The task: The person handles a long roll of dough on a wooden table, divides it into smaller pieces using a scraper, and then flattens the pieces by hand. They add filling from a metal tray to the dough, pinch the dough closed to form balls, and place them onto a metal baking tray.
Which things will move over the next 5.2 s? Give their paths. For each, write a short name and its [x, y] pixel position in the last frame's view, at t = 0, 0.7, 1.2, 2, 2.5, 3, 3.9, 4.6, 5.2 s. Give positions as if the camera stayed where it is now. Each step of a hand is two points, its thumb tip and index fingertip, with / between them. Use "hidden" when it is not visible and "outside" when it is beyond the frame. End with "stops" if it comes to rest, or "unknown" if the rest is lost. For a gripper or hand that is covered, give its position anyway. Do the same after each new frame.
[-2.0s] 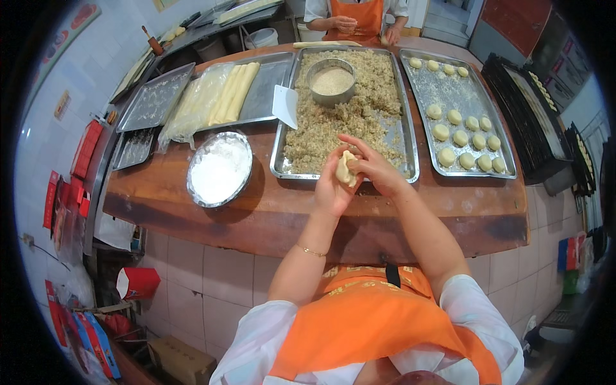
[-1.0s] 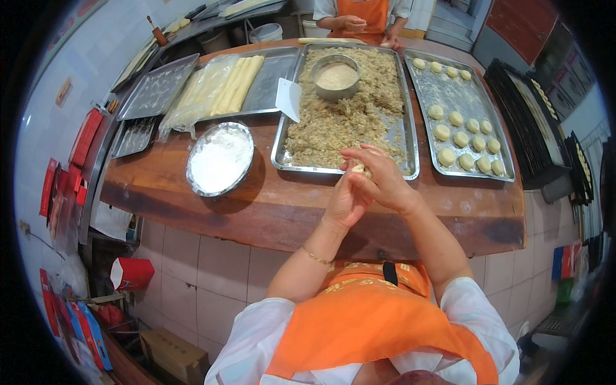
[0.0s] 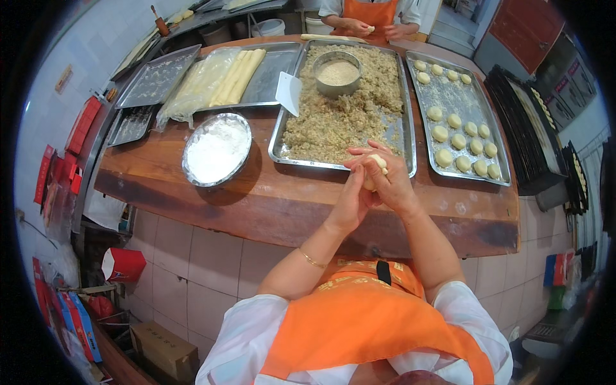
filled dough ball: [374, 171] [376, 180] [372, 183] [376, 186] [373, 186] [358, 178] [347, 182] [350, 195] [312, 217]
small dough scrap: hidden [386, 164] [392, 168] [399, 171] [395, 166] [384, 166] hidden hidden hidden
left hand: [358, 163]/[376, 159] [362, 171]/[382, 172] [369, 180]/[384, 178] [368, 185]/[380, 177] [382, 192]/[378, 172] [356, 174]/[361, 164] [334, 169]/[350, 164] [352, 185]/[364, 177] [319, 222]/[315, 203]
right hand: [361, 164]/[352, 163] [382, 160]/[355, 156] [382, 167]/[352, 162] [389, 155]/[354, 176] [384, 157]/[353, 180] [373, 168]/[379, 166] [363, 181]/[365, 174] [359, 189]/[361, 184] [344, 215]/[338, 205]

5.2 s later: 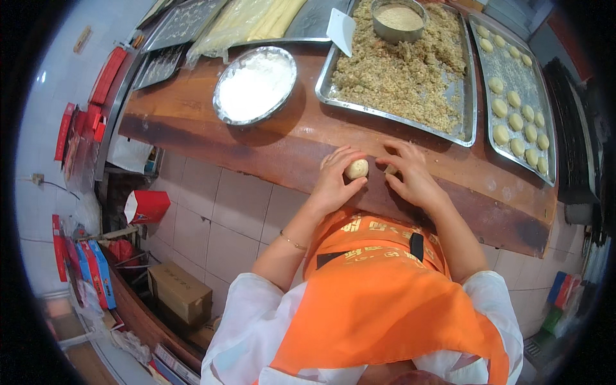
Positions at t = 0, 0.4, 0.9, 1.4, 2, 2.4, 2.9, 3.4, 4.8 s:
filled dough ball: [356, 169] [352, 172] [347, 175] [352, 167] [397, 146] [434, 126] [495, 70] stops
left hand: [363, 176]/[361, 153] [374, 136]/[356, 116] [365, 145]/[350, 119] [361, 171]/[358, 136] [370, 126]/[395, 127] [407, 112]/[422, 113] [359, 109]/[376, 116] [358, 102]/[375, 110] [265, 35]/[262, 38]
right hand: [392, 172]/[386, 160] [421, 172]/[418, 160] [426, 175]/[425, 167] [426, 181]/[423, 175] [400, 164]/[409, 124] [433, 137]/[438, 105] [489, 74]/[494, 64] [530, 81]/[529, 78] [458, 175]/[460, 173]

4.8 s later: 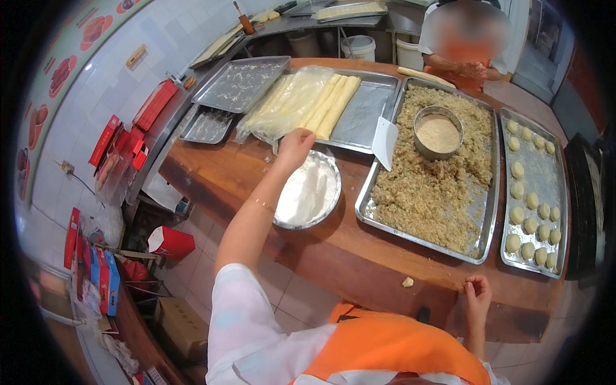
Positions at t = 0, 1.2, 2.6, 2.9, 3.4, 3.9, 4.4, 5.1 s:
long dough roll: [338, 106] [345, 111] [342, 188] [306, 260] [341, 263] [345, 267] [343, 269] [350, 273]
left hand: [316, 136]/[311, 135] [350, 109]/[336, 113] [282, 135]/[303, 109] [264, 233]/[262, 212] [272, 245]/[273, 227] [246, 222]/[256, 211] [387, 303]/[401, 284] [400, 295]/[406, 282]
right hand: [467, 283]/[470, 281] [468, 284]/[469, 282] [370, 246]/[377, 214] [371, 295]/[365, 279] [398, 292]/[403, 279] [413, 300]/[420, 288] [421, 278]/[421, 271] [404, 303]/[416, 283]

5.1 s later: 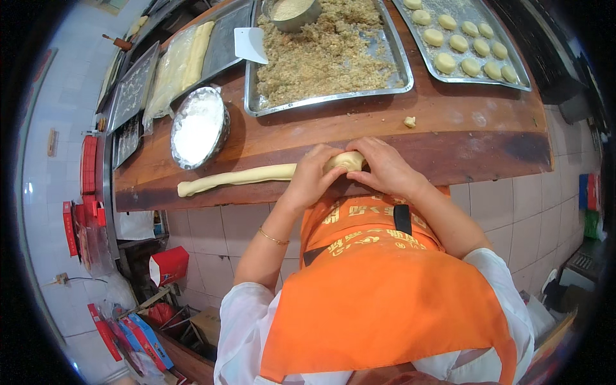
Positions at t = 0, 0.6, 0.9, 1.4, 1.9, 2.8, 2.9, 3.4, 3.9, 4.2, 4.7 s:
long dough roll: [272, 173] [278, 171] [276, 170] [305, 170] [301, 172] [294, 168] [296, 167] [303, 166] [301, 169] [306, 168] [298, 169]
left hand: [343, 170]/[340, 152] [304, 177]/[298, 152] [277, 178]/[273, 161] [267, 181]/[256, 165] [224, 179]/[217, 171] [334, 171]/[332, 147] [388, 171]/[384, 143] [405, 171]/[400, 162] [384, 162]/[391, 136] [395, 178]/[397, 157] [396, 171]/[393, 165]
right hand: [352, 176]/[351, 148] [365, 152]/[366, 144] [353, 159]/[353, 147] [426, 152]/[423, 147] [412, 155]/[411, 153] [405, 166]/[403, 155] [406, 165]/[403, 154] [412, 172]/[407, 146] [419, 179]/[417, 170] [415, 173]/[415, 161] [405, 175]/[406, 161]

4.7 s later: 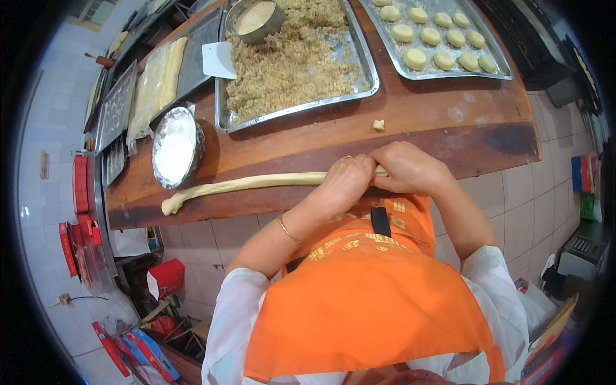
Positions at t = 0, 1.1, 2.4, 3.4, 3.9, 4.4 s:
long dough roll: [274, 179] [256, 185] stops
dough piece wrapper: hidden [384, 154] [393, 169] hidden hidden [405, 169]
left hand: [369, 176]/[365, 170] [375, 132]/[377, 121] [430, 142]/[431, 116] [436, 165]/[434, 133] [435, 158]/[434, 131] [405, 163]/[408, 149]
right hand: [376, 180]/[378, 165] [394, 155]/[401, 143] [416, 103]/[408, 91] [304, 71]/[298, 48] [315, 39]/[319, 46] [321, 27]/[327, 47]

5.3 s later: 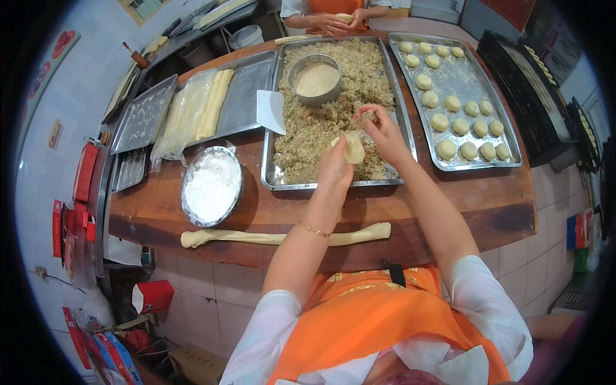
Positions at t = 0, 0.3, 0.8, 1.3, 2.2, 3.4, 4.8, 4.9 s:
dough piece wrapper: [352, 148] [345, 147] [343, 135] [352, 138] [351, 156] [353, 159] [373, 166] [377, 166]
lump of filling: [367, 118] [345, 141] [350, 138] [355, 136] hidden hidden hidden hidden
left hand: [339, 135]/[348, 132] [333, 130]/[344, 128] [344, 128]/[348, 122] [331, 123]/[350, 119] [332, 129]/[347, 140] [338, 141]/[351, 146] [354, 158]/[371, 153] [357, 157]/[374, 153]
right hand: [363, 118]/[360, 115] [356, 143]/[349, 127] [356, 141]/[355, 129] [360, 140]/[361, 127] [352, 158]/[348, 135] [351, 162]/[341, 134] [356, 161]/[347, 161] [359, 159]/[350, 162]

